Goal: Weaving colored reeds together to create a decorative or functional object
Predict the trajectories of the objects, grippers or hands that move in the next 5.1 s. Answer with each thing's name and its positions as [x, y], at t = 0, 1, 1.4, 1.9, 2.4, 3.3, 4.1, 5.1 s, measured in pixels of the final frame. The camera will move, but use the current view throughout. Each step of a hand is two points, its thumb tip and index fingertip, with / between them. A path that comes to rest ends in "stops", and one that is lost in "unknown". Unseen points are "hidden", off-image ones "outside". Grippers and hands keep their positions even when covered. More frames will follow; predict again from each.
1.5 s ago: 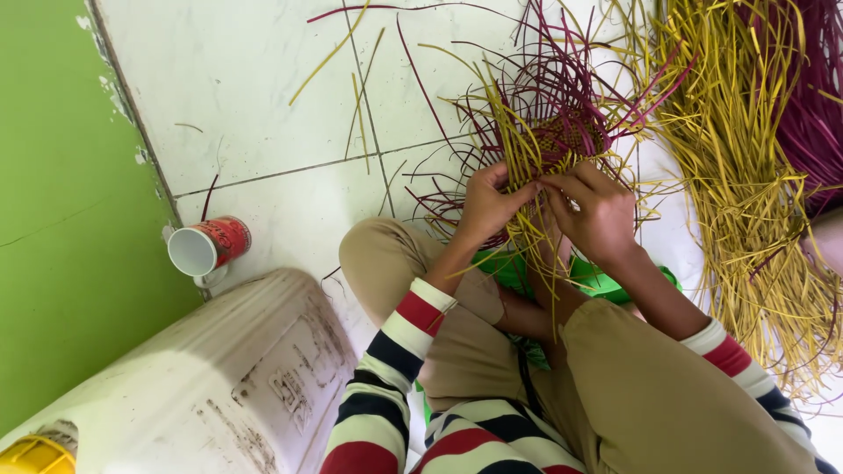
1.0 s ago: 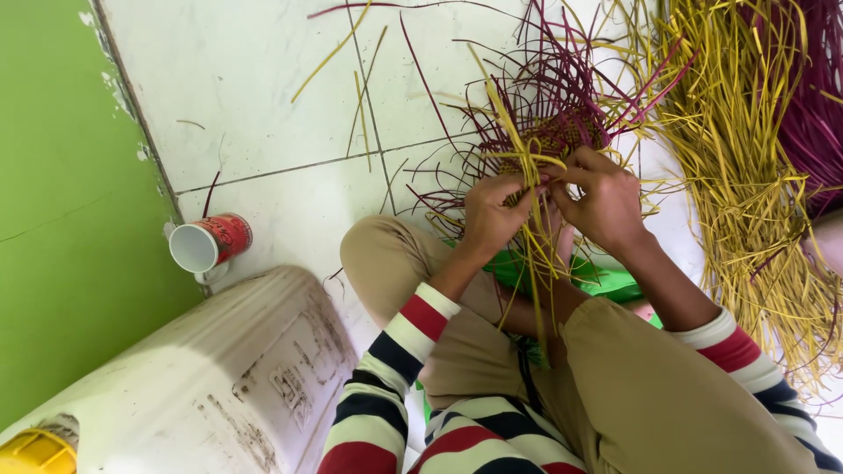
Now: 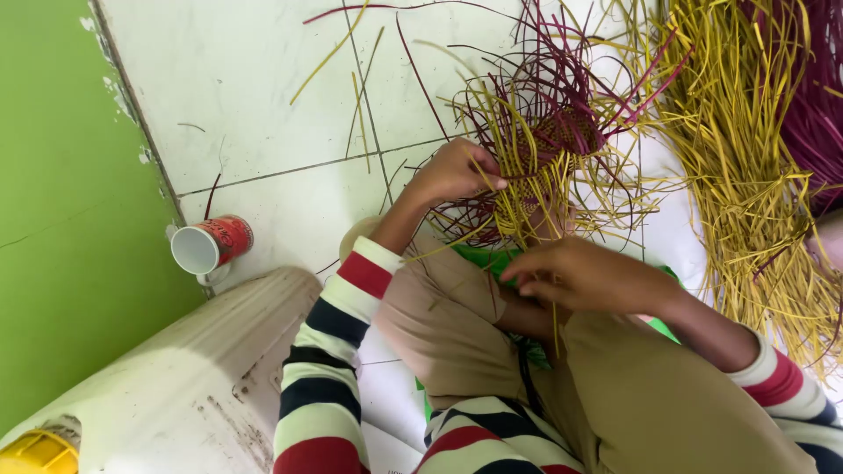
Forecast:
left hand: [507, 182]/[498, 174] [510, 181]/[515, 174] [521, 182]/[518, 173] [514, 180]/[517, 174] [530, 186]/[521, 179] [527, 177]/[527, 176] [531, 172]/[524, 172] [532, 169]/[533, 170]
right hand: [524, 291]/[503, 284] [523, 173]/[515, 167] [526, 173]/[521, 165] [522, 182]/[537, 177] [532, 164]/[535, 165] [531, 172]/[539, 165] [542, 156]/[547, 158] [537, 191]/[546, 200]

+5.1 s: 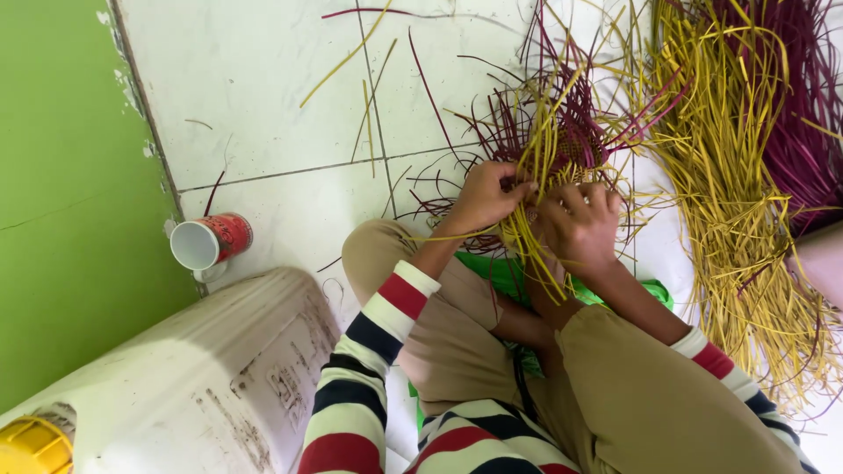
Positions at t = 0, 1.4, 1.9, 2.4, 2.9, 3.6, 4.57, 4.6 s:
partly woven yellow and maroon reed piece: [548, 161] [547, 162] [549, 163] [552, 162] [549, 163] [544, 175] [532, 164] [531, 164]
left hand: [536, 181]/[536, 183] [533, 186]/[533, 184] [531, 187]/[530, 186] [540, 182]/[537, 185] [535, 188]/[536, 192] [544, 199]/[533, 197] [527, 195]/[519, 185] [527, 194]/[520, 183]
right hand: [540, 203]/[548, 212] [549, 197]/[549, 183] [546, 180]/[544, 180] [548, 208]/[551, 201] [547, 183]/[554, 181] [495, 277]/[483, 270] [530, 194]/[525, 187] [530, 194]/[526, 188]

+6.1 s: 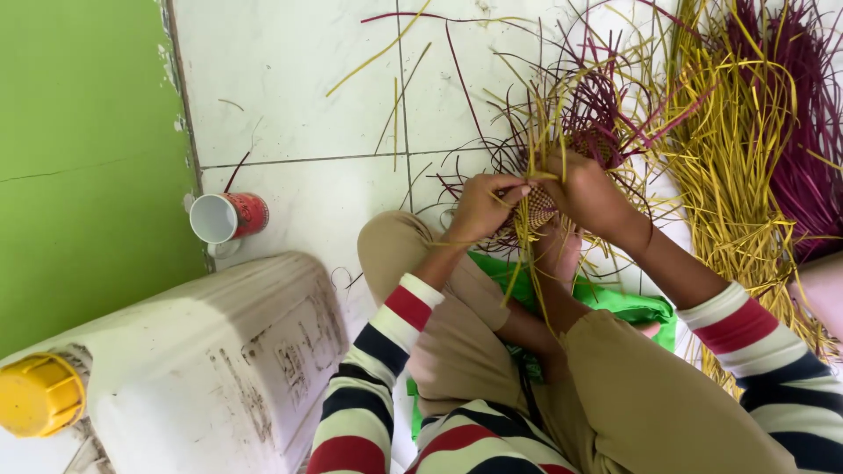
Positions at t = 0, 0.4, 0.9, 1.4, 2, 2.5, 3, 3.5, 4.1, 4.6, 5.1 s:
partly woven yellow and maroon reed piece: [556, 169] [556, 167] [557, 167] [566, 166] [564, 165] [569, 170] [568, 167] [568, 166] stops
left hand: [532, 187]/[532, 181] [529, 188]/[529, 184] [541, 192]/[540, 183] [550, 188]/[552, 184] [545, 185]/[545, 184] [541, 193]/[539, 193] [543, 186]/[543, 185] [552, 186]/[554, 185] [552, 179]/[551, 178] [553, 179]/[550, 182] [558, 180]/[557, 180]
right hand: [536, 180]/[541, 177] [541, 210]/[539, 203] [545, 178]/[559, 176] [548, 171]/[560, 171] [550, 180]/[558, 175] [568, 177]/[562, 176] [563, 197]/[572, 205] [562, 174]/[568, 171] [567, 194]/[562, 197] [571, 189]/[577, 188] [582, 194]/[578, 194]

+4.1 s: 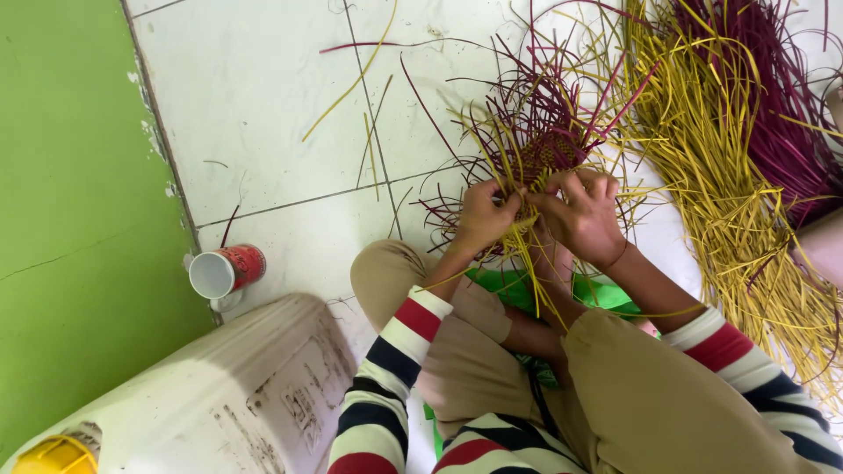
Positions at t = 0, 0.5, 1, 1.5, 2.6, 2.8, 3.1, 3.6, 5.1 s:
left hand: [525, 187]/[525, 186] [525, 188]/[523, 191] [530, 188]/[530, 188] [531, 186]/[528, 188] [545, 198]/[533, 205] [534, 190]/[510, 210] [504, 215]/[503, 207] [501, 223]/[502, 220] [551, 199]/[539, 194]
right hand: [541, 200]/[537, 204] [543, 196]/[548, 193] [554, 198]/[551, 199] [533, 227]/[542, 216] [501, 272]/[499, 261] [504, 296]/[503, 275] [532, 193]/[518, 191] [512, 221]/[514, 221] [544, 242]/[548, 235]

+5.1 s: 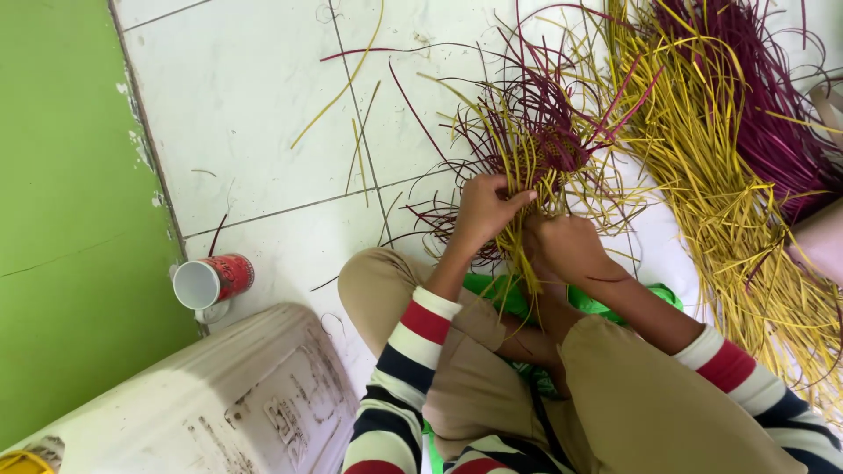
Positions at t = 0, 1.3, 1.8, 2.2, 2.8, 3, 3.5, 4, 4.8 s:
left hand: [536, 195]/[525, 191] [532, 197]/[521, 187] [501, 202]/[495, 194] [494, 195]/[497, 193] [500, 198]/[505, 195] [500, 194]/[502, 193] [507, 194]/[508, 188] [516, 192]/[509, 191] [507, 190]/[509, 191]
right hand: [533, 241]/[537, 235] [491, 237]/[486, 235] [532, 188]/[526, 181] [514, 206]/[506, 192] [512, 199]/[513, 197] [520, 212]/[510, 207] [514, 188]/[523, 183] [514, 179]/[522, 173] [526, 202]/[524, 198]

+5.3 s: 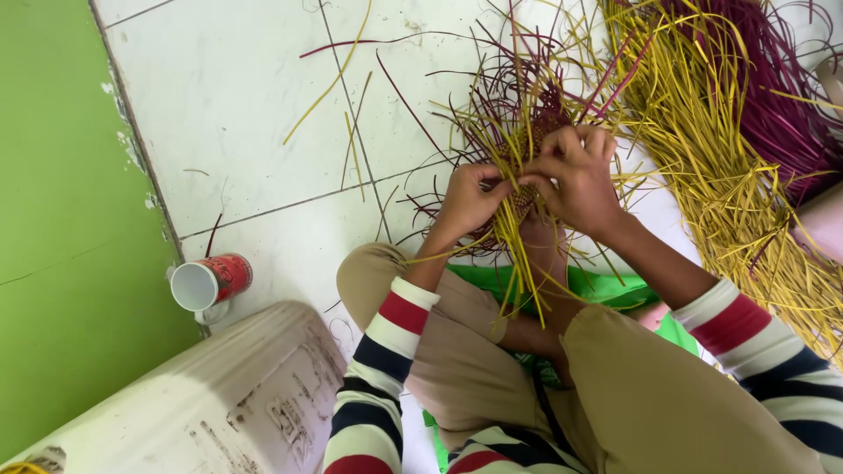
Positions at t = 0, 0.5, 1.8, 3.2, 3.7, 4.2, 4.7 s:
left hand: [517, 179]/[516, 184] [523, 183]/[515, 188] [521, 173]/[513, 179] [528, 181]/[513, 183] [523, 180]/[512, 178] [535, 178]/[516, 189] [505, 189]/[495, 183]
right hand: [521, 176]/[531, 172] [521, 167]/[525, 165] [534, 186]/[535, 189] [530, 176]/[527, 168] [535, 183]/[535, 175] [483, 223]/[472, 221] [539, 160]/[530, 151]

